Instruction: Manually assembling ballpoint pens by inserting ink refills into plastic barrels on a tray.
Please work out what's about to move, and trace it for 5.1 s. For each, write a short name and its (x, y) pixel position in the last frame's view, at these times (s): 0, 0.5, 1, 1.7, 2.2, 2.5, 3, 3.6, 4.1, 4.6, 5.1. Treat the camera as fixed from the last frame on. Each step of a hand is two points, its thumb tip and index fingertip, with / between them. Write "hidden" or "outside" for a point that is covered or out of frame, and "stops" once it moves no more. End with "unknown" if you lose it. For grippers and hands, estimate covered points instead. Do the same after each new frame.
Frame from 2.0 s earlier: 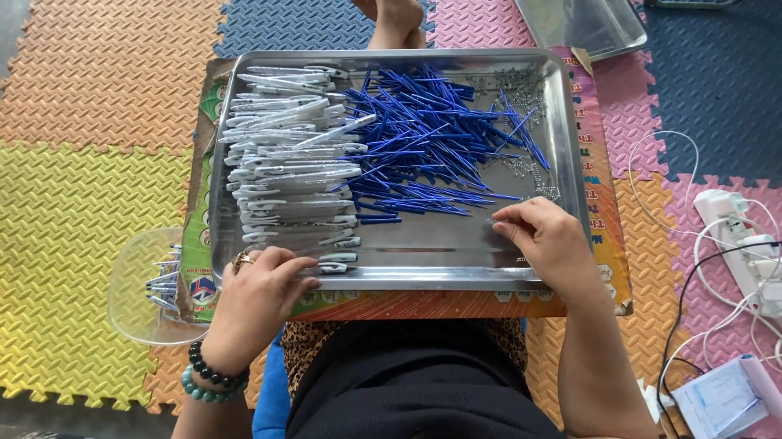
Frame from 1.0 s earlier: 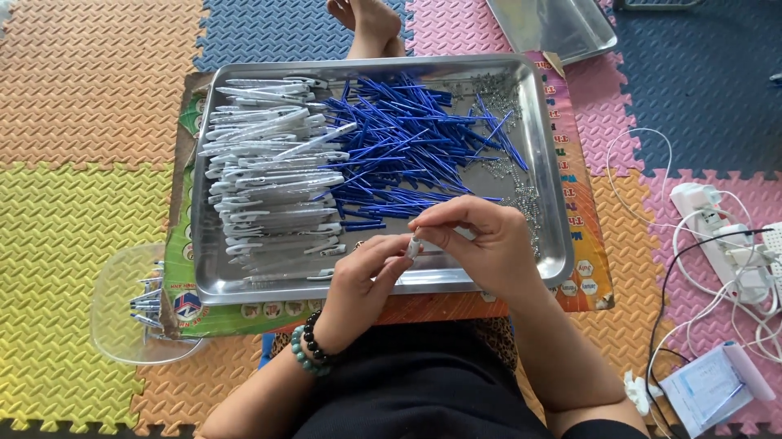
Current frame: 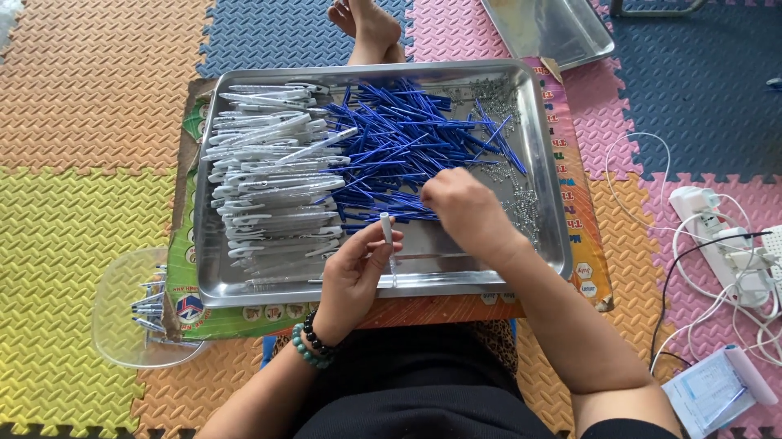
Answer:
white pen barrel: (389, 238) (399, 244) (396, 246) (395, 242) (401, 245) (399, 244) (395, 243) (392, 242) (390, 239) (333, 230) (108, 286)
blue pen plunger: hidden hidden hidden hidden (406, 224) (405, 206) (398, 215) (394, 215) (389, 212) (220, 244) (103, 267)
left hand: (387, 247)/(391, 215) (396, 251)/(403, 222) (392, 251)/(400, 221) (392, 249)/(397, 217) (397, 250)/(406, 220) (395, 249)/(405, 221) (391, 248)/(402, 220) (390, 247)/(399, 220) (384, 245)/(395, 219) (332, 231)/(338, 208) (113, 305)/(102, 295)
right hand: (426, 200)/(429, 200) (413, 209)/(410, 199) (423, 183)/(417, 173) (417, 175)/(411, 170) (411, 219)/(414, 217) (405, 212)/(389, 197) (405, 203)/(393, 196) (400, 212)/(391, 213) (397, 210)/(387, 203) (476, 193)/(474, 189) (481, 223)/(481, 219)

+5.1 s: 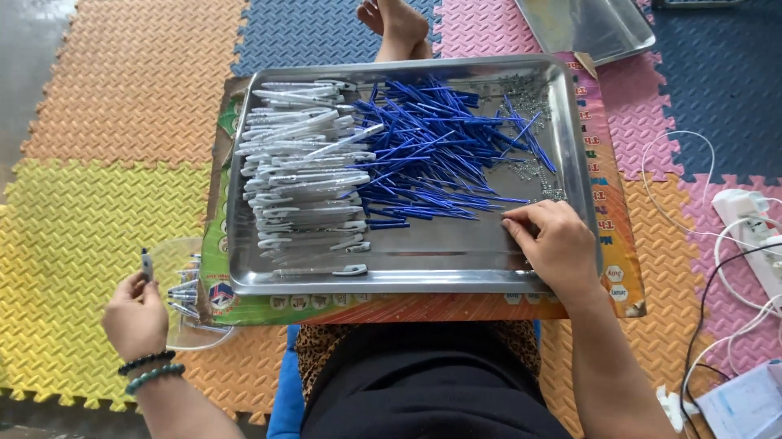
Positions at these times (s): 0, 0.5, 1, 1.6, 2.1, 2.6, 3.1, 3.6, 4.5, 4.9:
white pen barrel: (320, 271) (331, 271) (346, 272) (432, 246) (428, 242) stops
blue ink refill: hidden hidden hidden hidden hidden hidden (530, 117) (471, 150) (444, 197) hidden
left hand: (152, 287)/(143, 277) (333, 278)/(339, 262) (353, 273)/(357, 259) (426, 253)/(437, 230) (421, 250)/(432, 224) (421, 247)/(432, 222) (422, 247)/(433, 222) (418, 242)/(429, 217) stops
right hand: (510, 224)/(510, 219) (509, 224)/(509, 221) (519, 209)/(510, 199) (440, 232)/(438, 221) (463, 210)/(455, 210) (523, 130)/(539, 132) (535, 139)/(536, 113) (470, 153)/(472, 148) (458, 186)/(454, 174) (494, 151)/(494, 149)

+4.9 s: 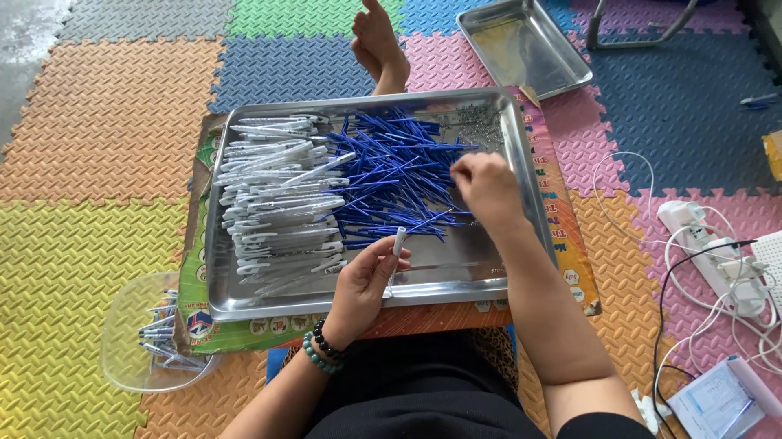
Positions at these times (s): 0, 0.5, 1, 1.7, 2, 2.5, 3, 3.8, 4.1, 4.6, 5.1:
right hand: (456, 174)/(455, 172) (448, 181)/(446, 175) (436, 176)/(436, 161) (416, 226)/(413, 211) (416, 232)/(418, 218) (413, 234)/(403, 207) (422, 216)/(423, 210) (409, 211)/(398, 202) (409, 213)/(406, 201) (405, 220)/(398, 220) (406, 227)/(402, 224)

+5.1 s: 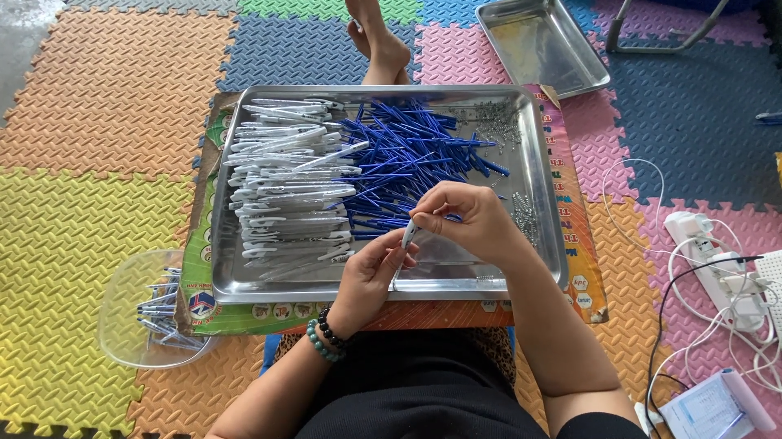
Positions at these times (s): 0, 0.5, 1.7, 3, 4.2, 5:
white pen barrel: (406, 241) (262, 227) hidden hidden hidden hidden
white pen barrel: hidden hidden (306, 261) (399, 229) (407, 232) (381, 225)
left hand: (402, 250)/(411, 227) (266, 249)/(254, 212) (317, 267)/(318, 255) (395, 247)/(397, 224) (398, 251)/(408, 223) (381, 239)/(385, 209)
right hand: (420, 219)/(415, 216) (435, 199)/(432, 196) (488, 272)/(491, 270) (412, 207)/(413, 198) (475, 177)/(481, 166) (412, 219)/(410, 215)

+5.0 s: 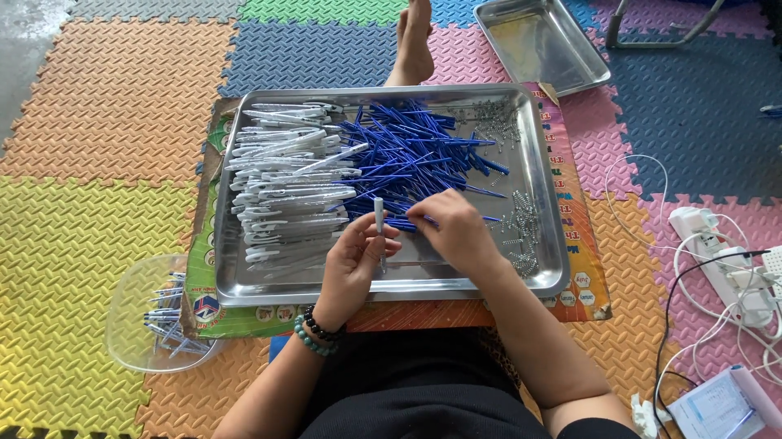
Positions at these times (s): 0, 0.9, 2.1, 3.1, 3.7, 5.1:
white pen barrel: (380, 227) (386, 224) (401, 232) (402, 231) (285, 223) hidden
left hand: (381, 240)/(384, 210) (384, 241)/(388, 212) (393, 249)/(403, 223) (392, 249)/(403, 224) (288, 237)/(285, 204) (326, 274)/(325, 264)
right hand: (412, 219)/(409, 216) (430, 200)/(422, 195) (422, 182)/(419, 176) (418, 205)/(412, 200) (436, 186)/(434, 183) (439, 199)/(432, 192)

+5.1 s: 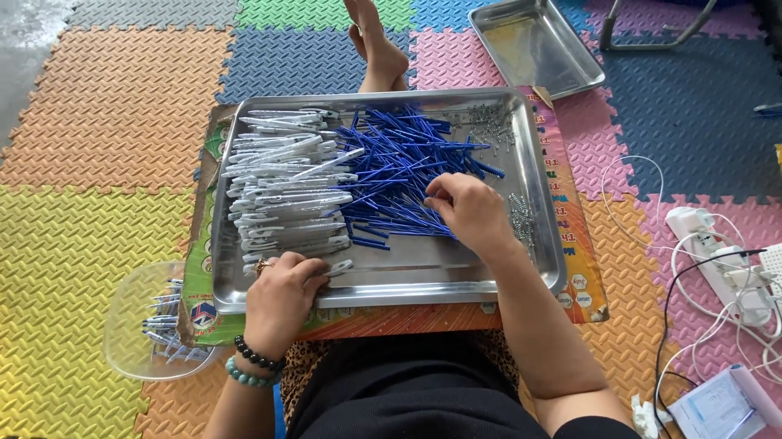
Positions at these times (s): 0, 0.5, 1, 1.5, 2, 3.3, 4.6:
white pen barrel: (328, 271) (395, 242) (400, 246) (401, 249) (396, 247) (393, 240) (401, 243)
left hand: (324, 276)/(323, 267) (398, 253)/(392, 218) (401, 257)/(397, 220) (401, 258)/(397, 222) (398, 257)/(390, 218) (393, 253)/(390, 213) (397, 256)/(401, 221)
right hand: (435, 200)/(429, 193) (405, 209)/(405, 199) (408, 209)/(410, 201) (404, 222)/(406, 215) (426, 189)/(424, 188) (418, 188)/(408, 194) (466, 163)/(474, 149)

